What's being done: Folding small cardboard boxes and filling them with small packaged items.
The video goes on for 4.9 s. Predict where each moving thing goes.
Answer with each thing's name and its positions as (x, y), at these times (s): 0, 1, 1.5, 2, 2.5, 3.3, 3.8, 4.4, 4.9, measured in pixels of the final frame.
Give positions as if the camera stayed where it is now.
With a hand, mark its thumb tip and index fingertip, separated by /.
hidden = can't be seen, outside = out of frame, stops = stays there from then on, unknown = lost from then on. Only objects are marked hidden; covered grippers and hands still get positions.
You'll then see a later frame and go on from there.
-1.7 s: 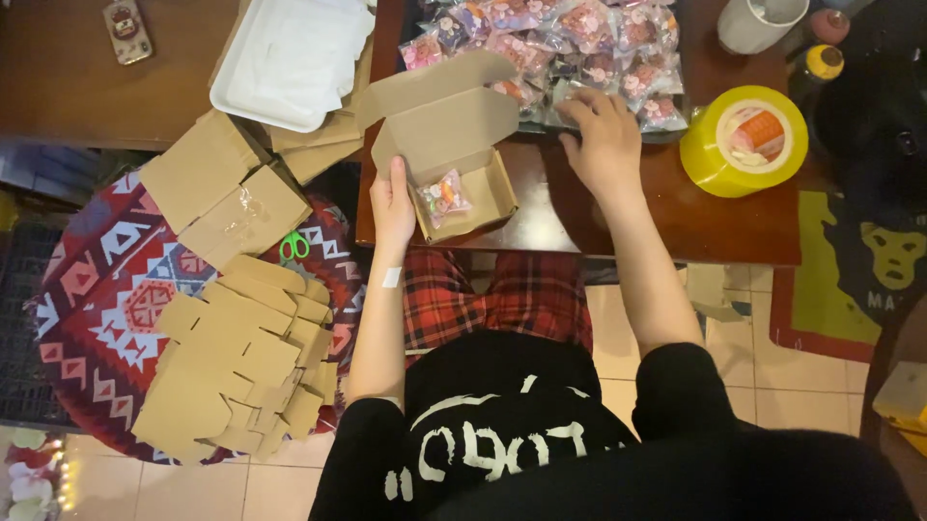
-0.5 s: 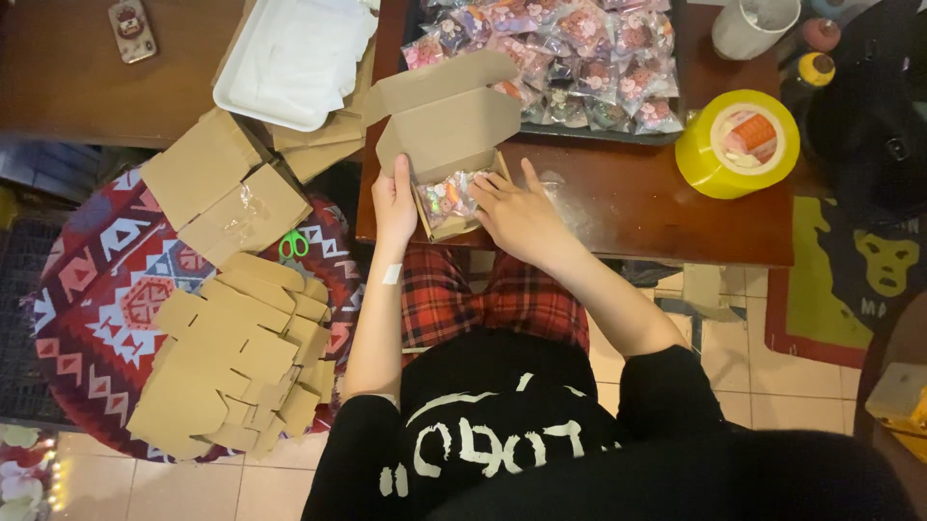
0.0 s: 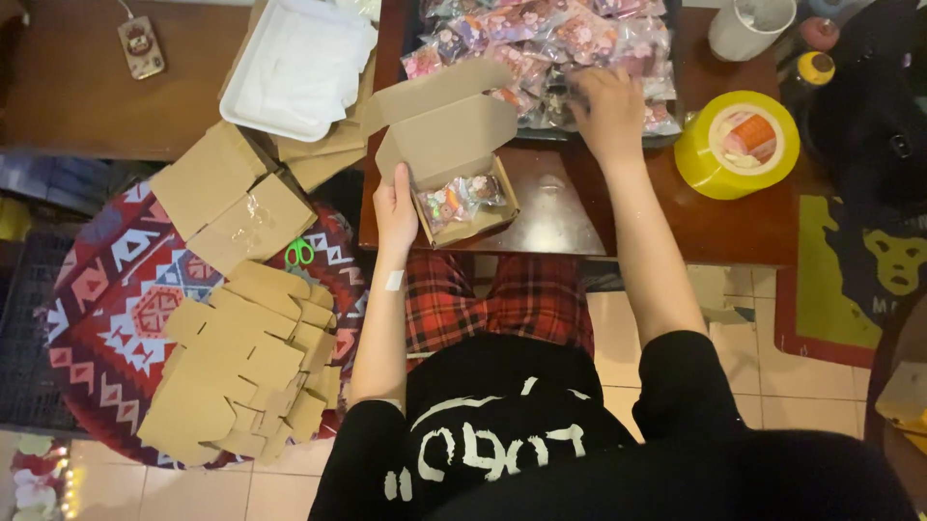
small brown cardboard box: (462, 191) (464, 202) (464, 197) (462, 198) (454, 200) (477, 206) (481, 211) (462, 212) (467, 205)
small clear packet with reddish trinket: (582, 98) (450, 211) (446, 214) (446, 214) hidden hidden hidden hidden hidden
small clear packet with pink trinket: (653, 81) (653, 81) (628, 95) (472, 202) (453, 206) (479, 200) hidden hidden hidden
left hand: (402, 167)/(412, 160) (403, 170)/(415, 165) (405, 169)/(415, 162) (404, 172)/(405, 154) (447, 215)/(408, 164) (461, 236)/(429, 191) (462, 263)/(428, 196) (422, 208)/(413, 189) (449, 217)/(409, 172)
right hand: (573, 104)/(571, 81) (480, 207)/(473, 190) (647, 90)/(642, 68) (477, 224)/(459, 200) (473, 224)/(464, 197) (519, 173)/(521, 167) (518, 201)/(509, 168) (508, 257)/(513, 199) (514, 211)/(527, 163)

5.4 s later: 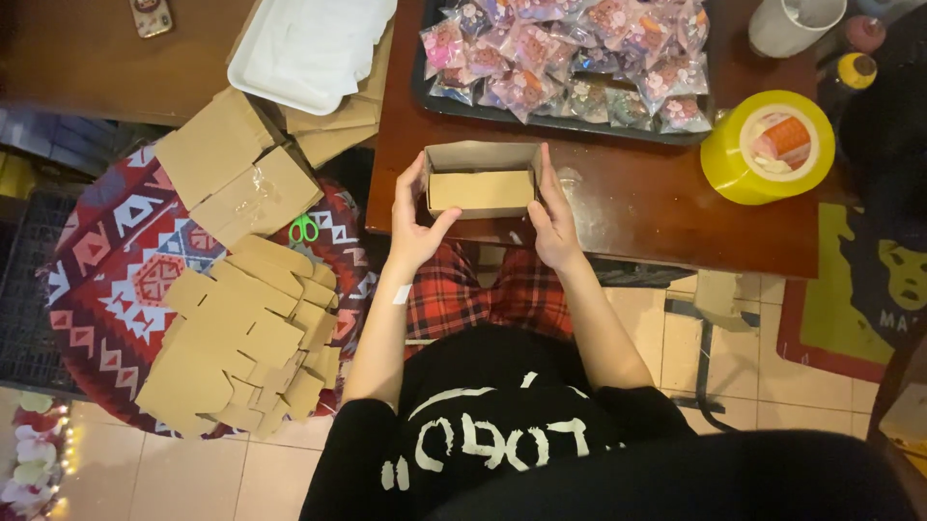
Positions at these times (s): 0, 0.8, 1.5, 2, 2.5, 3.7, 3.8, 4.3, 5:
small brown cardboard box: (481, 184) (475, 191) (478, 193) (473, 192) (481, 193) (430, 154) stops
foldable brown cardboard box blank: (222, 347) (222, 347) (222, 347) (222, 347) (222, 347) (222, 347) (222, 347) (198, 363) (183, 356)
left hand: (459, 208)/(423, 157) (450, 205)/(422, 167) (455, 208)/(430, 161) (453, 203)/(428, 154) (459, 206)/(435, 170) (399, 226)/(381, 198) (359, 235)/(337, 210) (226, 380)/(172, 422) (156, 408)/(128, 425)
right hand: (528, 203)/(544, 151) (529, 195)/(533, 158) (526, 197)/(536, 173) (523, 209)/(531, 183) (520, 207)/(530, 197) (457, 232)/(460, 195) (447, 232)/(449, 210) (307, 314)/(290, 305) (294, 297)/(301, 289)

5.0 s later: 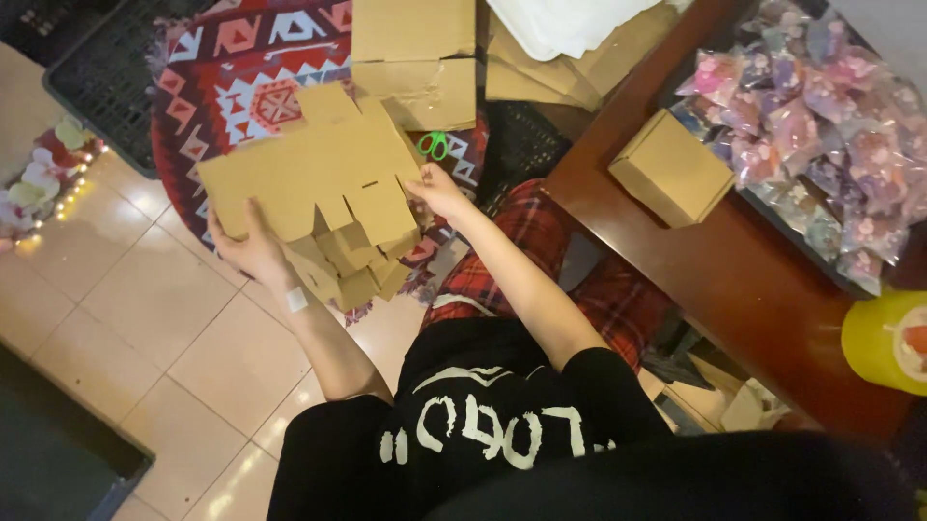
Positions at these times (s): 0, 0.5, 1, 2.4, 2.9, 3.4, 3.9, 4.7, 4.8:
foldable brown cardboard box blank: (313, 174) (746, 129) outside (887, 250) (883, 244) (880, 240) (899, 245) (893, 252) (891, 250)
left hand: (250, 200)/(215, 197) (549, 148)/(515, 105) (717, 288)/(736, 215) (656, 261)/(664, 240) (677, 284)/(686, 276) (686, 307)/(706, 273) (687, 303)/(703, 273) (690, 296)/(698, 274) (690, 296)/(699, 275)
right hand: (408, 183)/(417, 180) (756, 218)/(775, 206) (845, 413)/(866, 416) (727, 322)/(753, 287) (710, 314)/(736, 279) (800, 322)/(861, 312) (785, 310)/(874, 300) (779, 292)/(834, 281) (773, 290)/(816, 271)

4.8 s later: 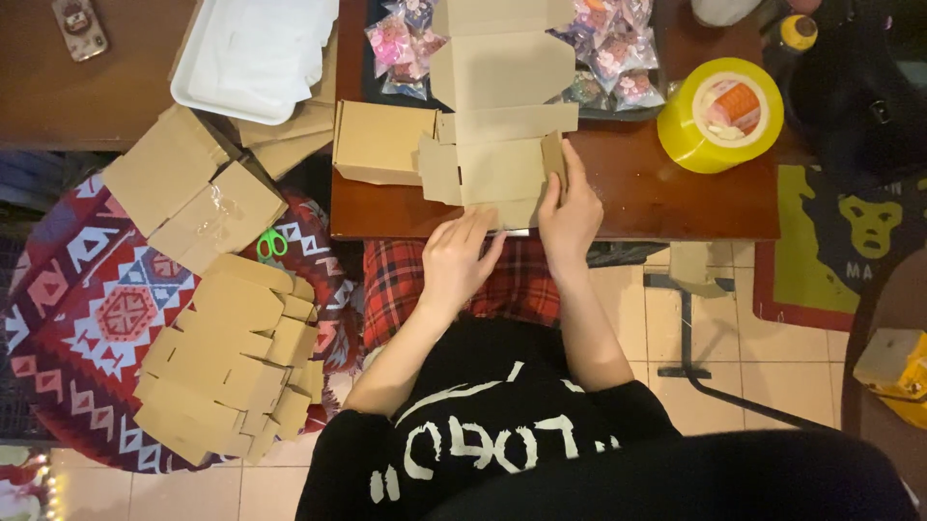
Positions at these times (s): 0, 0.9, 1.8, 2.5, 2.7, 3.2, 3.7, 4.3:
foldable brown cardboard box blank: (503, 124) (494, 133) (528, 149) (533, 169) (528, 182) (518, 186) (526, 195) (519, 216)
left hand: (500, 232)/(489, 213) (456, 218)/(458, 185) (486, 190)/(465, 146) (489, 187)/(490, 178) (492, 194)/(492, 187) (478, 183)/(462, 161) (478, 173)/(479, 169) (495, 189)/(463, 108)
right hand: (554, 177)/(565, 141) (546, 183)/(548, 152) (596, 144)/(605, 116) (600, 156)/(585, 157) (571, 178)/(583, 155) (555, 169)/(587, 107) (562, 160)/(579, 128) (550, 168)/(587, 101)

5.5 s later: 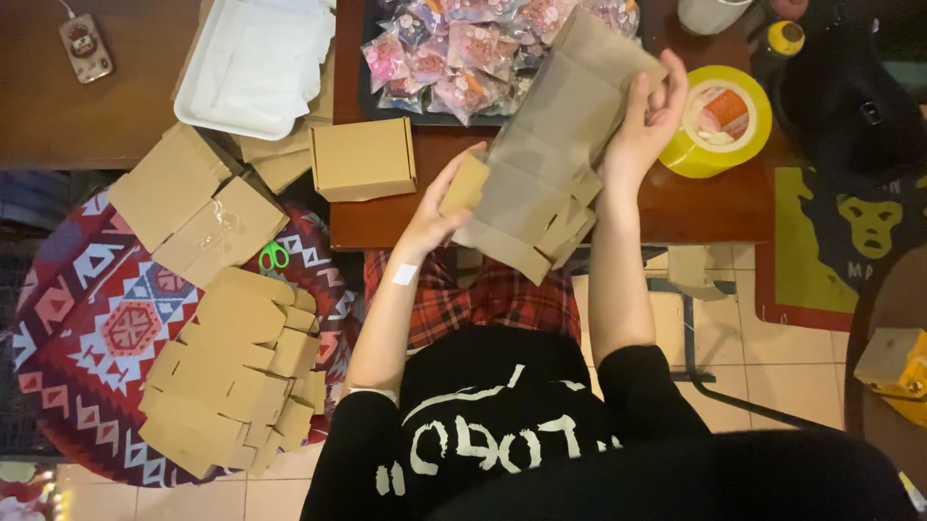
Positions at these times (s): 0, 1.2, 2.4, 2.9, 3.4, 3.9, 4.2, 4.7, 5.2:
foldable brown cardboard box blank: (545, 152) (493, 125) (509, 161) (523, 177) (521, 176) (515, 180) (503, 183) stops
left hand: (469, 213)/(475, 149) (462, 186)/(452, 162) (489, 221)/(450, 148) (497, 234)/(465, 157) (500, 233)/(468, 145) (479, 201)/(453, 134) (458, 192)/(450, 141) (473, 198)/(455, 140) (454, 189)/(450, 139)
right hand: (640, 77)/(666, 53) (537, 212)/(567, 140) (602, 179)/(575, 160) (556, 178)/(562, 147) (562, 177)/(557, 152) (536, 186)/(552, 153) (527, 189)/(545, 149) (541, 182)/(551, 139) (537, 187)/(536, 165)

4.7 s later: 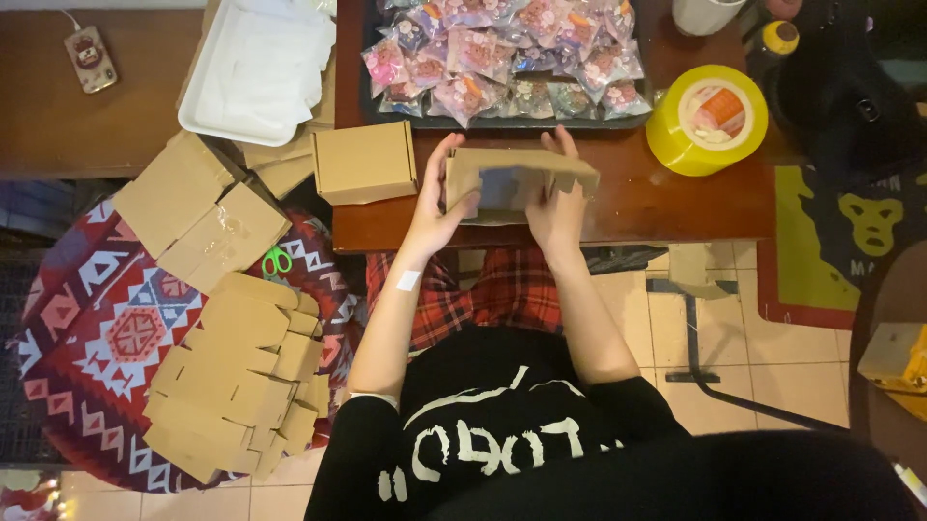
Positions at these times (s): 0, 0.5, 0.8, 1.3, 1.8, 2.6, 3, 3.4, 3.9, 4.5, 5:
foldable brown cardboard box blank: (507, 185) (504, 183) (508, 190) (485, 174) (490, 188) (491, 187) (496, 191) (493, 189) (497, 192) (490, 186) (505, 194)
small clear packet with greenish trinket: (571, 100) (571, 100) (571, 100) (572, 98) (573, 96) (537, 180) (472, 211) stops
small clear packet with pink flower trinket: (624, 100) (624, 100) (624, 100) (624, 100) (624, 100) (624, 100) (624, 100) (624, 100) (628, 106) (538, 190) (512, 200)
left hand: (473, 195)/(454, 137) (453, 186)/(449, 136) (466, 187)/(466, 162) (429, 174)/(453, 175) (430, 179)/(452, 177) (436, 177)/(451, 168) (447, 179)/(459, 163) (437, 177)/(452, 169) (441, 177)/(456, 171) (438, 172)/(453, 162) (455, 178)/(462, 169)
right hand: (541, 179)/(551, 135) (537, 184)/(536, 162) (538, 180)/(559, 139) (558, 149)/(556, 88) (559, 108)/(587, 80) (553, 200)/(567, 175) (488, 216)/(472, 208) (615, 118)/(638, 85) (616, 116)/(637, 95) (541, 207)/(550, 200) (518, 210)/(520, 201)

